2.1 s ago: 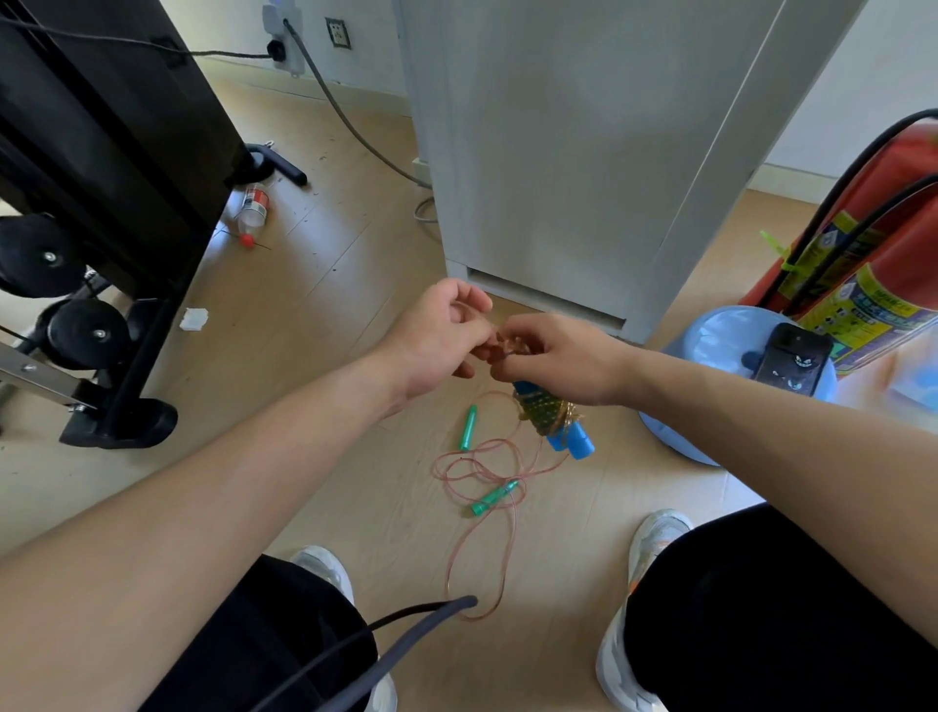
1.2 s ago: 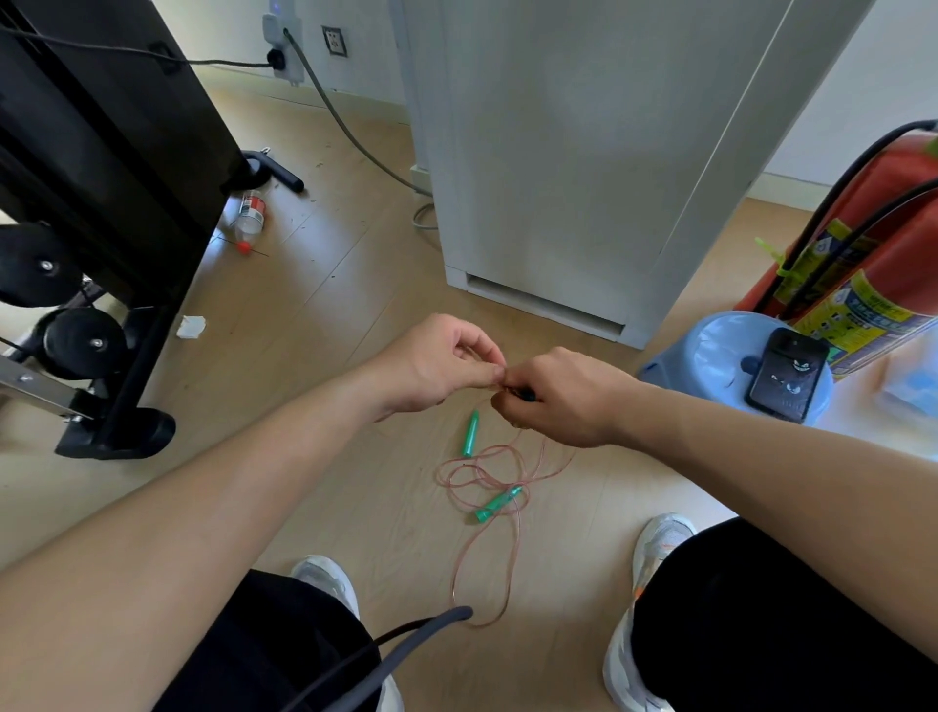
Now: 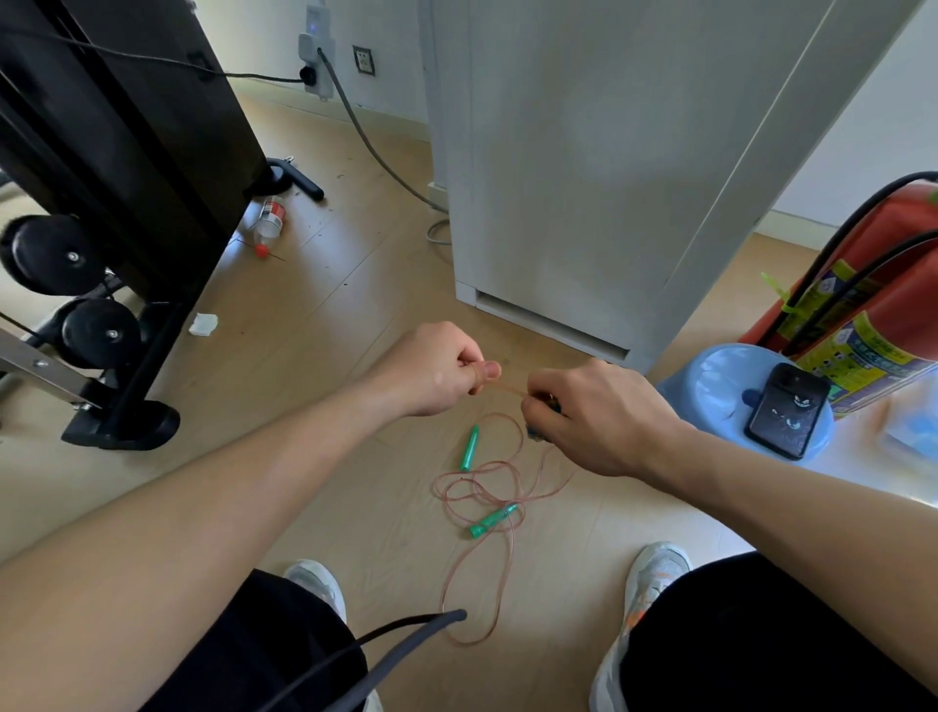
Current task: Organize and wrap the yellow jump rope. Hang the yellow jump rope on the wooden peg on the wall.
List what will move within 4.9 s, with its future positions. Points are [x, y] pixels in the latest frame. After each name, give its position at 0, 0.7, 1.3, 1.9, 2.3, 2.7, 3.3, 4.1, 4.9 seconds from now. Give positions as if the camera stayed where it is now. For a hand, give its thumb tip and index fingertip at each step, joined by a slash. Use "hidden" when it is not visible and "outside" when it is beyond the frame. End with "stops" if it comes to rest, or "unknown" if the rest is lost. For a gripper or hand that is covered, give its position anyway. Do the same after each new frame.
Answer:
yellow jump rope with blue handles: [531, 401] [421, 279] outside hidden outside outside outside outside outside
left hand: [499, 364]/[471, 392] [424, 296]/[413, 311] outside outside outside outside outside outside outside
right hand: [526, 399]/[544, 421] [430, 319]/[452, 340] outside outside outside outside outside outside outside

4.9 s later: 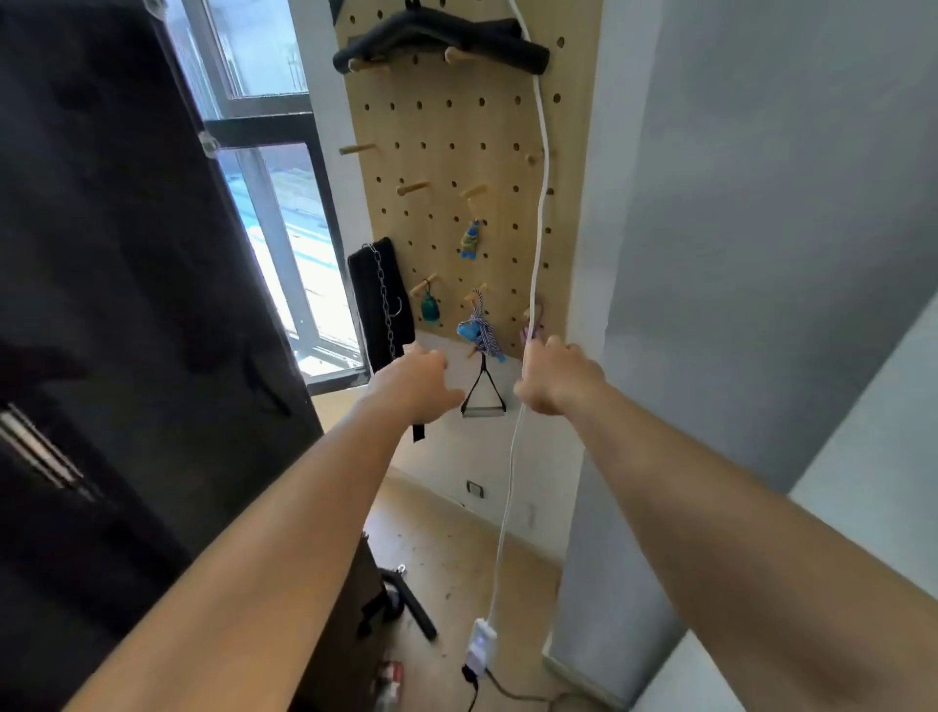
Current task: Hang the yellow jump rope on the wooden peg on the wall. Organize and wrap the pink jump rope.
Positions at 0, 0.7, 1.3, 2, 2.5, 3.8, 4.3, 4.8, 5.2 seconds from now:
left hand: [463, 392]/[442, 363] outside outside outside outside outside outside outside outside
right hand: [526, 381]/[532, 359] outside outside outside outside outside outside outside outside

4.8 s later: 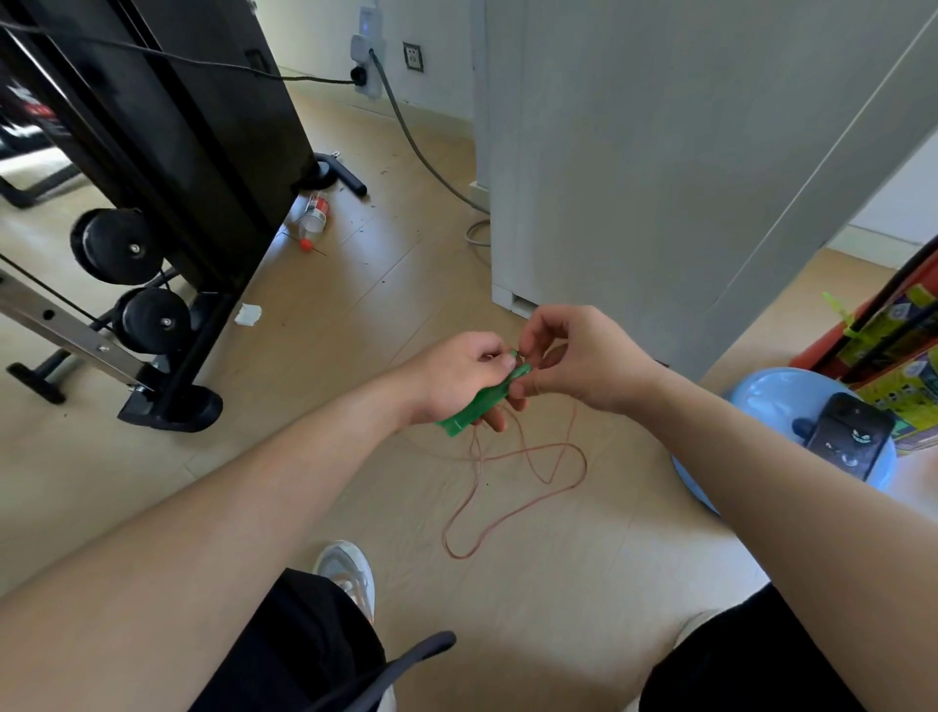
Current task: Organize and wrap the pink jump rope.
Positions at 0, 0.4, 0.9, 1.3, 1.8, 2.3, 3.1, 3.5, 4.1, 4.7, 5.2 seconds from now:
pink jump rope with green handles: [491, 411] [494, 407] [400, 326] [452, 320] [484, 385] [483, 428] [476, 455] [464, 381] [482, 432] [519, 393] [528, 387]
left hand: [512, 359]/[516, 383] [512, 373]/[519, 380] [403, 288]/[415, 291] [446, 324]/[452, 331] [498, 354]/[506, 360] [493, 377]/[512, 377] [515, 400]/[527, 420] [443, 318]/[462, 312] [497, 364]/[486, 333] [516, 367]/[524, 326] [515, 370]/[521, 330]
right hand: [512, 393]/[527, 357] [519, 334]/[551, 380] [595, 342]/[610, 360] [604, 271]/[589, 287] [517, 377]/[499, 380] [516, 338]/[507, 352] [531, 346]/[540, 345] [513, 384]/[501, 402] [476, 427]/[462, 401] [485, 406]/[496, 355] [489, 401]/[488, 371]

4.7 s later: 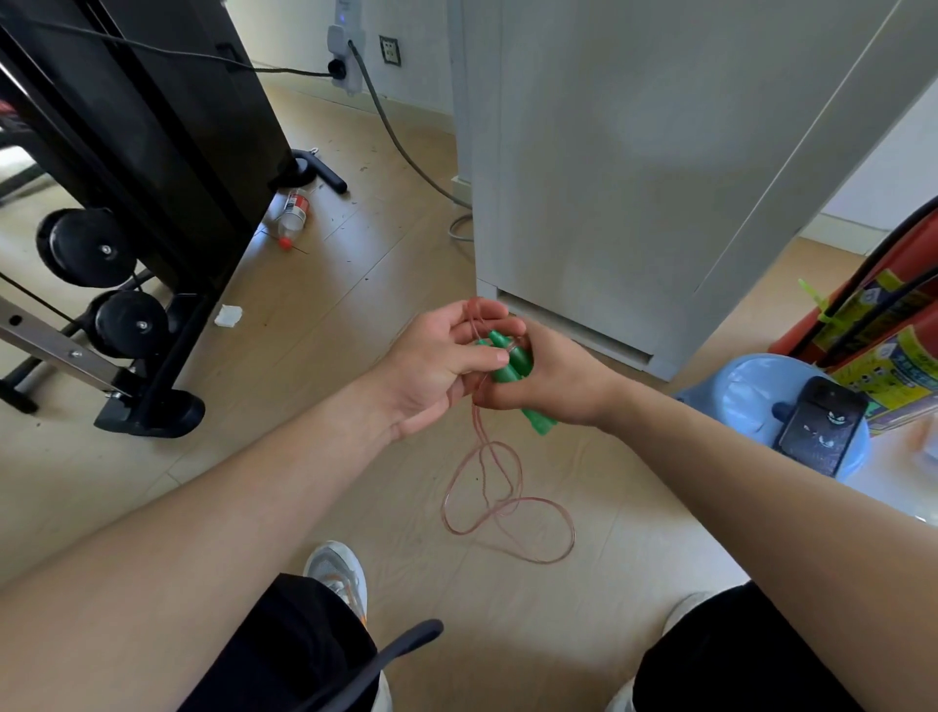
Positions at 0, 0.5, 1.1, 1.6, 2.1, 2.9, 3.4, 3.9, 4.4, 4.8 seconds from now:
pink jump rope with green handles: [506, 385] [514, 378] [505, 424] [503, 426] [502, 427] [497, 408] [497, 415] [489, 420] [475, 426] [480, 424]
left hand: [501, 360]/[508, 318] [501, 362]/[506, 322] [487, 395]/[513, 354] [500, 377]/[496, 368] [487, 375]/[493, 368] [480, 371]/[504, 361] [479, 371]/[502, 360] [478, 366]/[492, 344] [502, 369]/[504, 355] [501, 412]/[496, 384]
right hand: [472, 399]/[481, 348] [476, 394]/[474, 364] [511, 366]/[516, 370] [520, 361]/[520, 367] [524, 371]/[515, 355] [510, 359]/[490, 364] [493, 368]/[489, 370] [488, 371]/[498, 389] [498, 354]/[508, 378] [491, 384]/[526, 388]

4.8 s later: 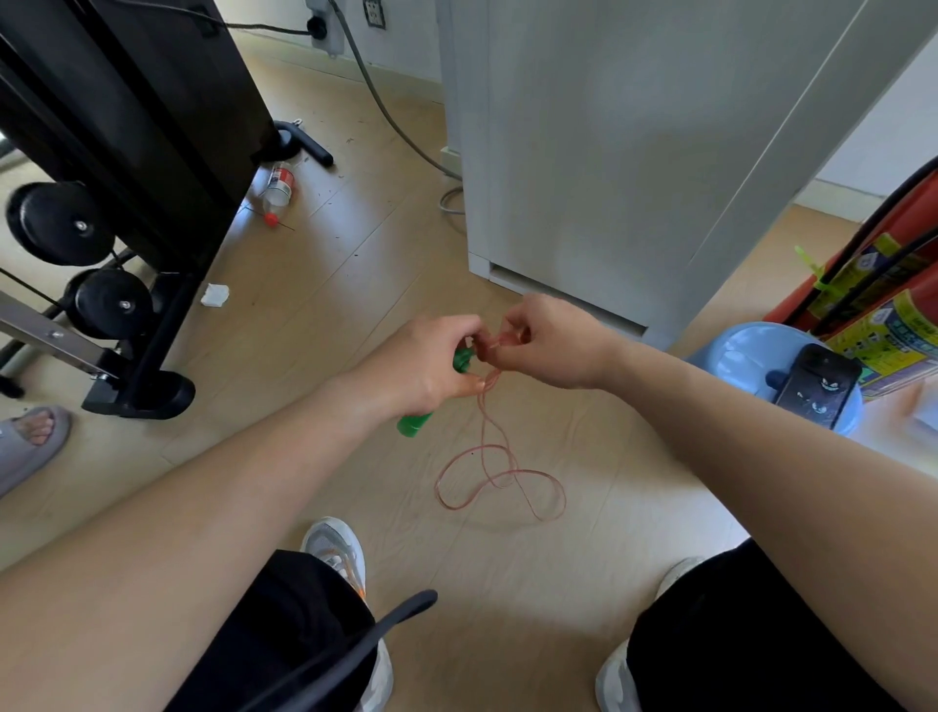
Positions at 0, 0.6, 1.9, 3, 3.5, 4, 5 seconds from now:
pink jump rope with green handles: [472, 393] [465, 376] [433, 361] [443, 350] [436, 358] [434, 345] [411, 346]
left hand: [493, 382]/[488, 353] [471, 376]/[470, 352] [457, 337]/[459, 329] [468, 301]/[472, 304] [445, 318]/[447, 312] [444, 312]/[447, 309] [427, 305]/[424, 301]
right hand: [482, 353]/[518, 356] [516, 352]/[506, 350] [566, 287]/[564, 287] [459, 345]/[465, 297] [498, 315]/[499, 319] [579, 327]/[581, 300] [591, 299]/[596, 309]

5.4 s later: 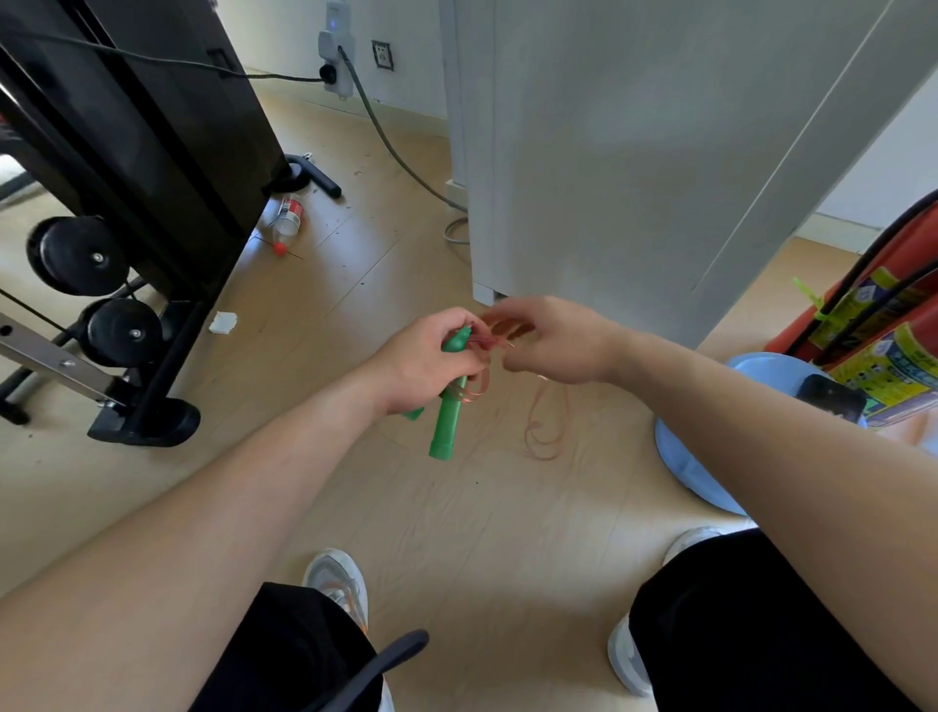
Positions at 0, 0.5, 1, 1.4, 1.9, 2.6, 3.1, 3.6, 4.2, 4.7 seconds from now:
pink jump rope with green handles: [454, 391] [459, 382] [464, 368] [463, 366] [490, 372] [484, 391] [489, 388] [490, 395] [473, 395] [492, 400]
left hand: [488, 352]/[492, 345] [477, 297]/[478, 300] [441, 284]/[448, 298] [442, 290]/[456, 299] [501, 313]/[473, 327] [482, 345]/[470, 344] [473, 332]/[465, 344] [477, 366]/[472, 351] [462, 369]/[453, 365] [480, 373]/[468, 374]
right hand: [505, 357]/[478, 333] [444, 397]/[456, 367] [439, 372]/[471, 342] [440, 372]/[458, 351] [468, 384]/[484, 360] [458, 409]/[483, 375] [454, 396]/[469, 364] [456, 405]/[468, 376] [475, 354]/[487, 356] [492, 339]/[517, 342]

